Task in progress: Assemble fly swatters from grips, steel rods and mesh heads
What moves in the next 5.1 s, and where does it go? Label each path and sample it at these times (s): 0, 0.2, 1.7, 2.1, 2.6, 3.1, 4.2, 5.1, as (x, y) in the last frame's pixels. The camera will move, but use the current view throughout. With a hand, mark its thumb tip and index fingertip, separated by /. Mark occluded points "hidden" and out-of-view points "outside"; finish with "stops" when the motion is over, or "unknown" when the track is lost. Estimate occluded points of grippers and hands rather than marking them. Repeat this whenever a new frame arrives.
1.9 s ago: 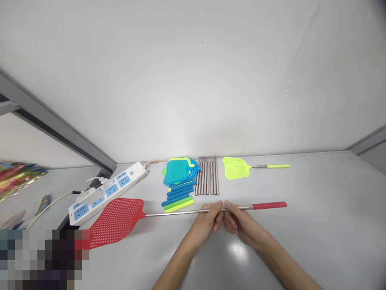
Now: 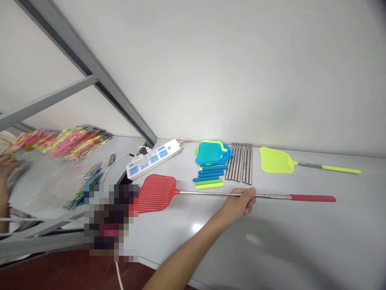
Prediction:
red fly swatter with steel rod: (226, 194) (225, 193) (236, 196) (235, 194) (250, 191) (239, 188) (218, 194) (210, 194)
left hand: (253, 187)/(248, 205) (250, 185)/(246, 203) (263, 194)/(251, 207) (261, 189)/(246, 203) (248, 182)/(236, 195) (243, 179)/(236, 196) (260, 192)/(246, 207) (260, 195)/(252, 214)

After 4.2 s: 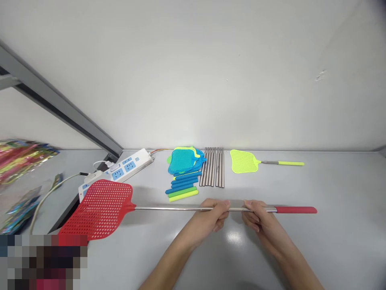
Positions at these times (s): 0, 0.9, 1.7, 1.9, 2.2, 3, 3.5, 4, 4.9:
red fly swatter with steel rod: (190, 209) (182, 210) (180, 211) (180, 213) (180, 214) (180, 212) (176, 212) (178, 209) (184, 213)
left hand: (229, 200)/(217, 218) (231, 201)/(225, 223) (234, 203)/(227, 221) (236, 205)/(227, 223) (236, 205)/(226, 224) (228, 205)/(215, 220) (229, 202)/(223, 225) (231, 201)/(220, 224) (222, 207)/(204, 226)
right hand: (245, 199)/(262, 219) (244, 199)/(254, 222) (241, 201)/(256, 221) (245, 203)/(263, 222) (249, 203)/(268, 221) (266, 201)/(287, 219) (259, 200)/(273, 218) (253, 202)/(268, 222) (276, 205)/(300, 226)

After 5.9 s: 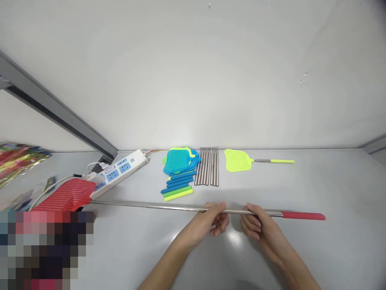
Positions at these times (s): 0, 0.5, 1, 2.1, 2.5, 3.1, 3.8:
red fly swatter with steel rod: (175, 207) (177, 214) (181, 198) (175, 186) (181, 183) (181, 183) (183, 191)
left hand: (225, 203)/(223, 228) (231, 208)/(220, 225) (218, 192)/(221, 210) (198, 179)/(203, 183) (187, 176)/(197, 180) (184, 176)/(194, 180) (188, 178)/(198, 189)
right hand: (249, 203)/(261, 224) (260, 205)/(277, 224) (264, 196)/(274, 216) (255, 186)/(247, 180) (262, 183)/(253, 177) (271, 181)/(258, 178) (282, 183)/(280, 188)

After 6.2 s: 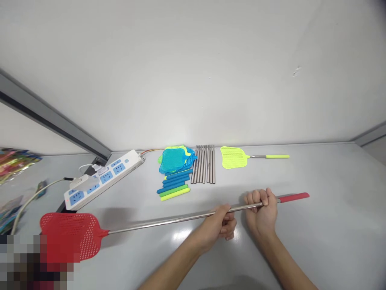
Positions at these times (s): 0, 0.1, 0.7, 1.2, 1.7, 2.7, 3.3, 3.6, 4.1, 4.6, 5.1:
red fly swatter with steel rod: (179, 219) (176, 224) (176, 213) (172, 209) (168, 205) (168, 209) (169, 208) (168, 209) (169, 210) (172, 212) (176, 213)
left hand: (231, 204)/(226, 221) (232, 203)/(227, 221) (221, 197)/(216, 217) (217, 196)/(215, 215) (213, 195)/(211, 212) (216, 195)/(210, 211) (216, 196)/(209, 211) (218, 195)/(210, 211) (221, 197)/(213, 211) (223, 199)/(215, 214) (224, 200)/(217, 217)
right hand: (267, 189)/(266, 206) (269, 186)/(267, 204) (280, 181)/(280, 194) (274, 181)/(277, 193) (268, 182)/(271, 192) (266, 181)/(270, 191) (265, 181)/(271, 192) (267, 181)/(271, 192) (268, 180)/(272, 193) (273, 184)/(276, 199) (269, 186)/(272, 202)

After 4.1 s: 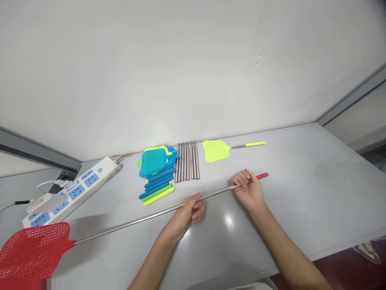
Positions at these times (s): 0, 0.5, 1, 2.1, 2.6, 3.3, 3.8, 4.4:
red fly swatter with steel rod: (150, 217) (153, 218) (157, 218) (146, 215) (154, 228) (143, 239) (149, 234) (158, 218)
left hand: (202, 193)/(195, 209) (205, 195)/(198, 211) (206, 196)/(201, 213) (199, 192)/(193, 210) (206, 200)/(201, 218) (206, 205)/(201, 225) (210, 206)/(204, 225) (200, 198)/(196, 216)
right hand: (246, 169)/(251, 180) (250, 172)/(254, 185) (247, 175)/(250, 189) (240, 173)/(242, 186) (244, 175)/(248, 188) (236, 184)/(240, 198) (232, 189)/(235, 204) (234, 179)/(237, 194)

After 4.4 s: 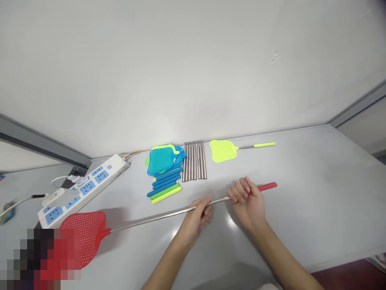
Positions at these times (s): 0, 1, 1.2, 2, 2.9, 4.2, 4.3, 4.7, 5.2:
red fly swatter with steel rod: (169, 214) (172, 216) (172, 216) (172, 216) (196, 196) (176, 213) (175, 213) stops
left hand: (211, 196)/(206, 215) (219, 202)/(215, 221) (219, 202)/(215, 221) (221, 202)/(216, 220) (191, 186)/(198, 198) (191, 192)/(189, 214) (191, 193)/(189, 215) (192, 195)/(190, 215) (192, 197)/(191, 217)
right hand: (246, 177)/(249, 193) (248, 187)/(250, 203) (247, 187)/(249, 203) (244, 187)/(246, 202) (259, 178)/(265, 190) (248, 180)/(253, 192) (247, 181)/(253, 192) (247, 183)/(251, 195) (243, 186)/(246, 199)

